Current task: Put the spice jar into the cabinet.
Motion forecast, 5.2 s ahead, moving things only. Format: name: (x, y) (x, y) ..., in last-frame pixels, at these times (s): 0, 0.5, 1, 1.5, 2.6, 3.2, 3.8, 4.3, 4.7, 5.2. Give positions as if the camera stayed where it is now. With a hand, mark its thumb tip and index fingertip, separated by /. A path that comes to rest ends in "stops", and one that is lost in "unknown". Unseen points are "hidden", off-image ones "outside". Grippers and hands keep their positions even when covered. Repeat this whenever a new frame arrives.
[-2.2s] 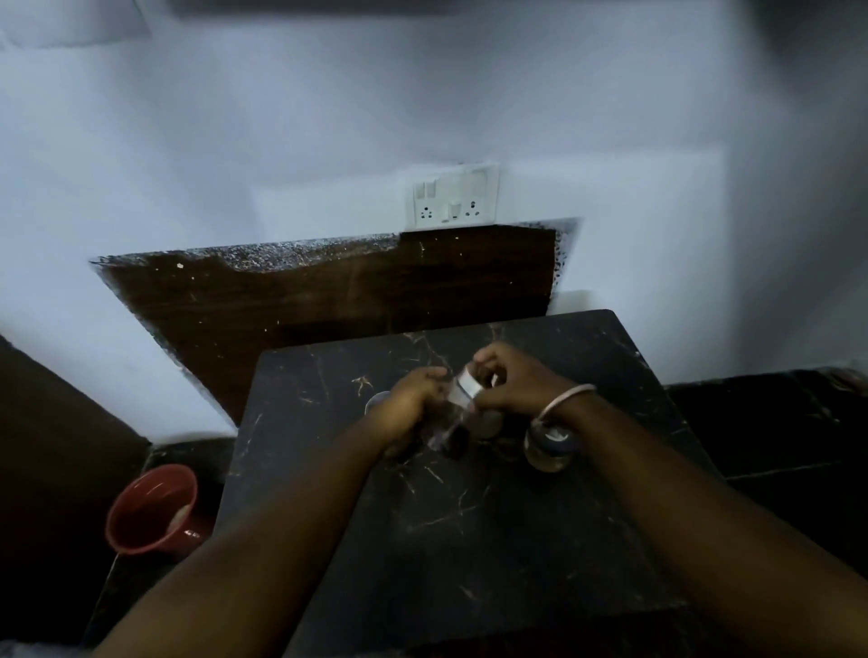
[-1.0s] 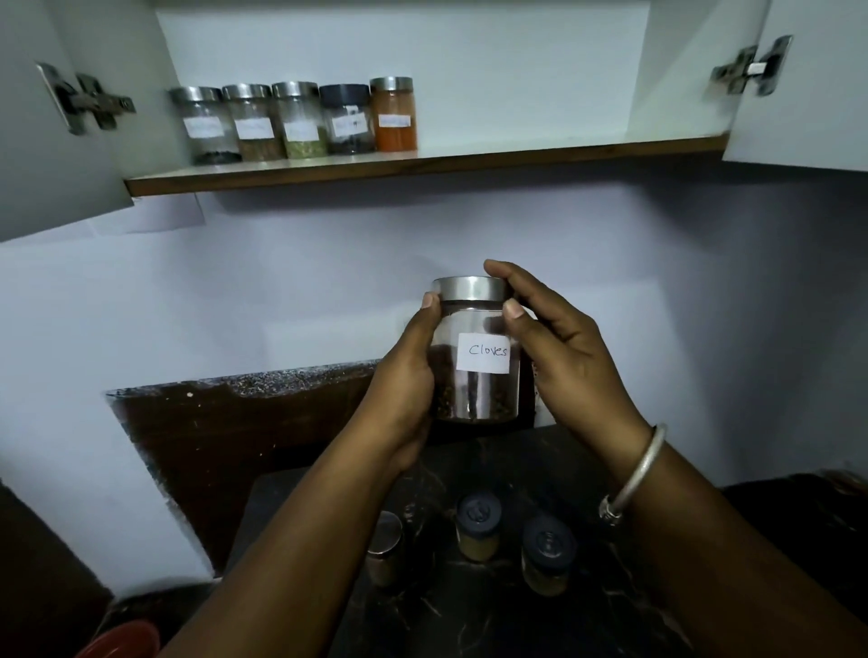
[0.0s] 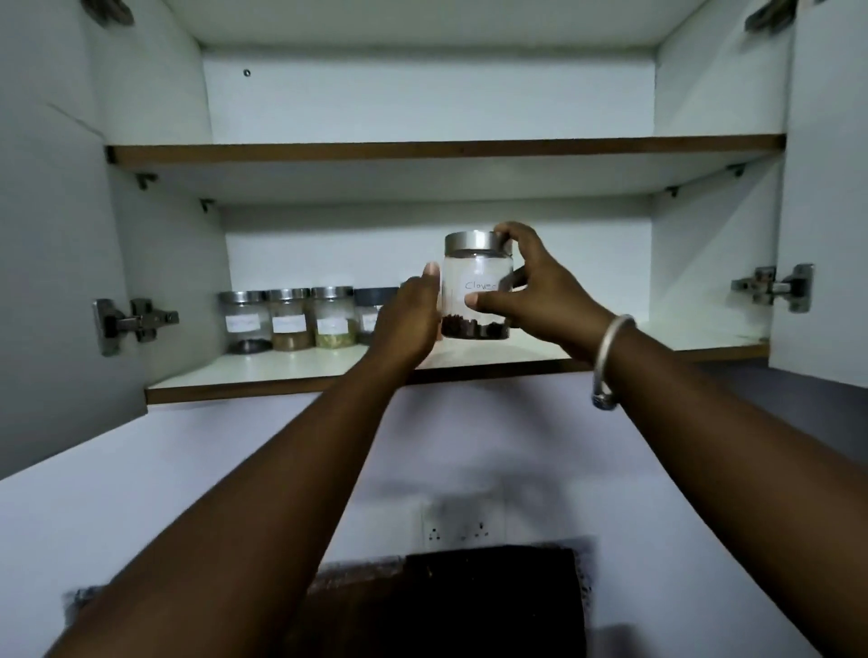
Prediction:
steel-lidded glass jar labelled Cloves: (476, 285) (460, 308) stops
steel-lidded glass jar labelled Cinnamon: hidden hidden hidden hidden outside outside (489, 635) (511, 430) (519, 289) (501, 309)
left hand: (435, 261)/(456, 298) (428, 334)/(418, 353) (426, 332)/(418, 350) (437, 343)/(445, 348) outside outside (440, 608)/(501, 580) (474, 380)/(539, 391) (452, 343)/(436, 330) (451, 339)/(435, 332)
right hand: (470, 300)/(493, 234) (460, 313)/(476, 270) (455, 322)/(484, 265) (454, 368)/(447, 340) outside outside (538, 585)/(500, 548) (489, 479)/(526, 336) (511, 305)/(529, 252) (493, 321)/(513, 276)

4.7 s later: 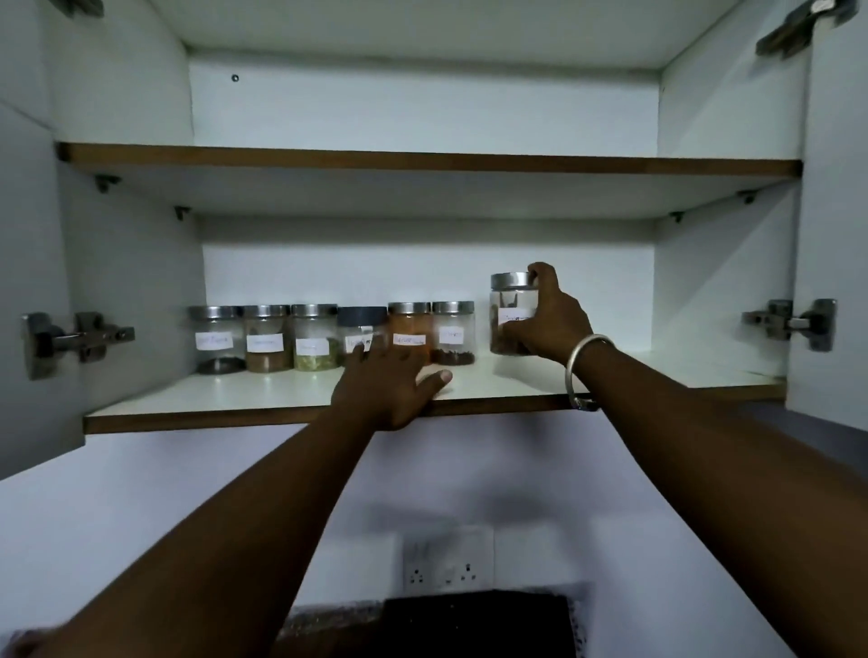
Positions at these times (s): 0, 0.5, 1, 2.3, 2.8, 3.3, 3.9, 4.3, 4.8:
steel-lidded glass jar labelled Cinnamon: (514, 313) (496, 332) (496, 332) hidden (496, 328) stops
dark-lidded jar labelled Garam Masala: hidden hidden hidden outside outside outside (586, 318) (552, 309) (537, 332)
left hand: (439, 371)/(423, 355) (437, 367)/(422, 357) (432, 363)/(421, 345) outside outside outside (548, 301)/(552, 336) (529, 360)/(518, 357) (529, 357)/(520, 363)
right hand: (505, 330)/(526, 273) (486, 345)/(508, 298) (490, 346)/(522, 286) outside outside outside (565, 346)/(618, 261) (539, 329)/(566, 286) (533, 352)/(553, 314)

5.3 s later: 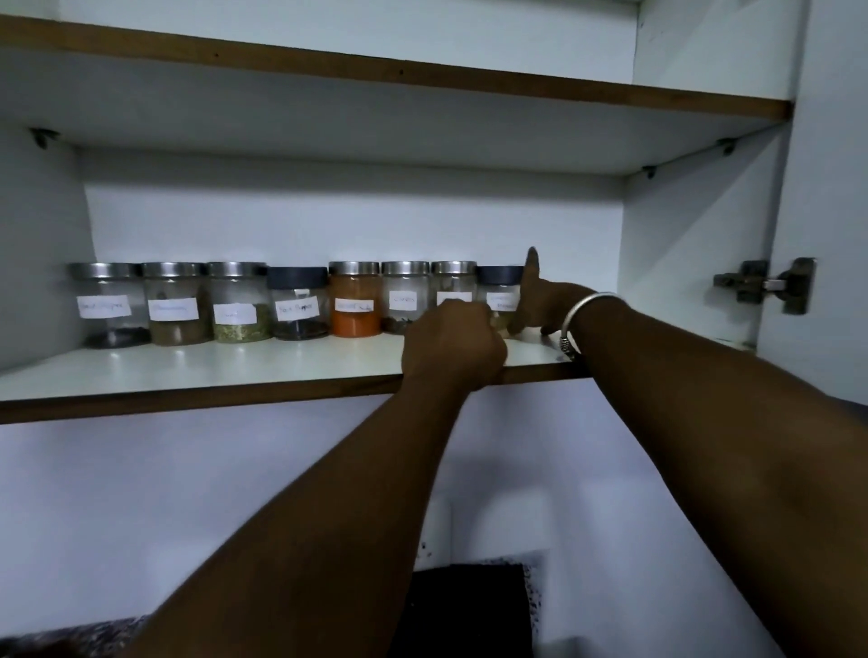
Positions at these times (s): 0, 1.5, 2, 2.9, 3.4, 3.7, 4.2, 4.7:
dark-lidded jar labelled Coriander Powder: hidden outside outside (728, 526) (575, 264) (553, 292) stops
left hand: (487, 327)/(484, 331) outside outside (633, 385)/(645, 386) (516, 329)/(499, 337) (504, 335)/(494, 331) (507, 331)/(494, 325) (504, 331)/(493, 332)
right hand: (509, 335)/(537, 249) outside outside (623, 582)/(742, 338) (544, 296)/(588, 226) (535, 314)/(566, 264) (542, 318)/(564, 270) (545, 321)/(589, 259)

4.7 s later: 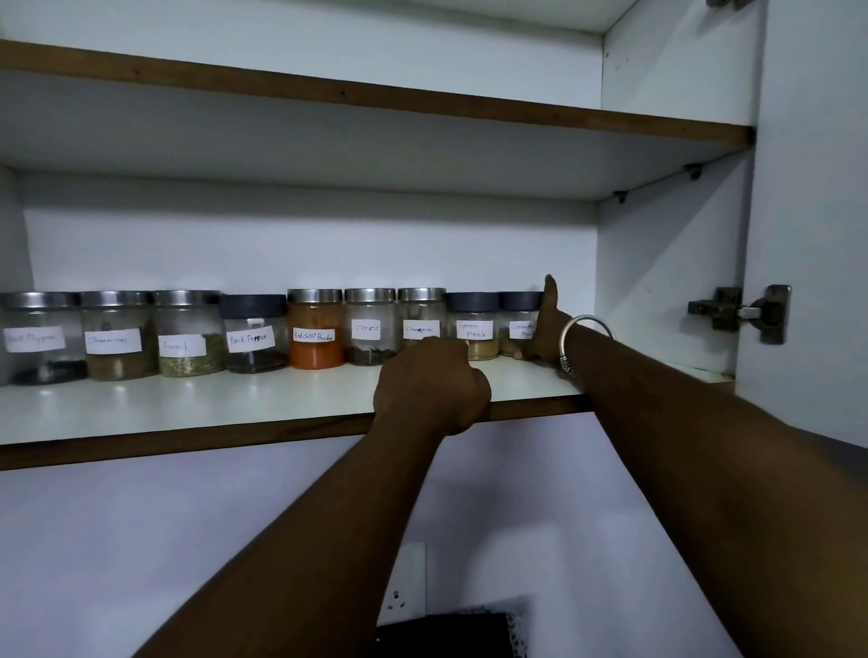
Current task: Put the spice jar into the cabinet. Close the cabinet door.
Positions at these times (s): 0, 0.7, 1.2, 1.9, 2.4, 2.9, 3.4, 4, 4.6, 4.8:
left hand: (467, 365)/(457, 365) (412, 375)/(446, 352) unknown
right hand: (518, 350)/(563, 285) (427, 387)/(408, 352) unknown

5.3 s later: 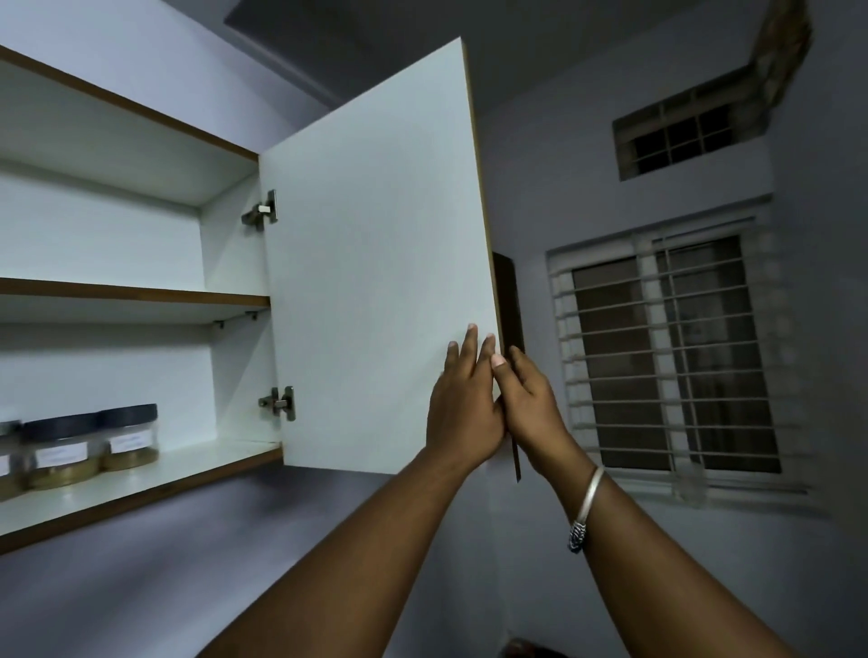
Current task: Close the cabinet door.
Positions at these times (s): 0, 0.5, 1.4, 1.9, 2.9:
wood-grain cabinet door with white inside: (380, 278) (297, 268) (140, 309) (128, 320) (112, 298)
left hand: (506, 384)/(489, 329) (329, 418)/(294, 344) outside outside outside
right hand: (493, 358)/(506, 344) (320, 398)/(319, 371) outside outside outside

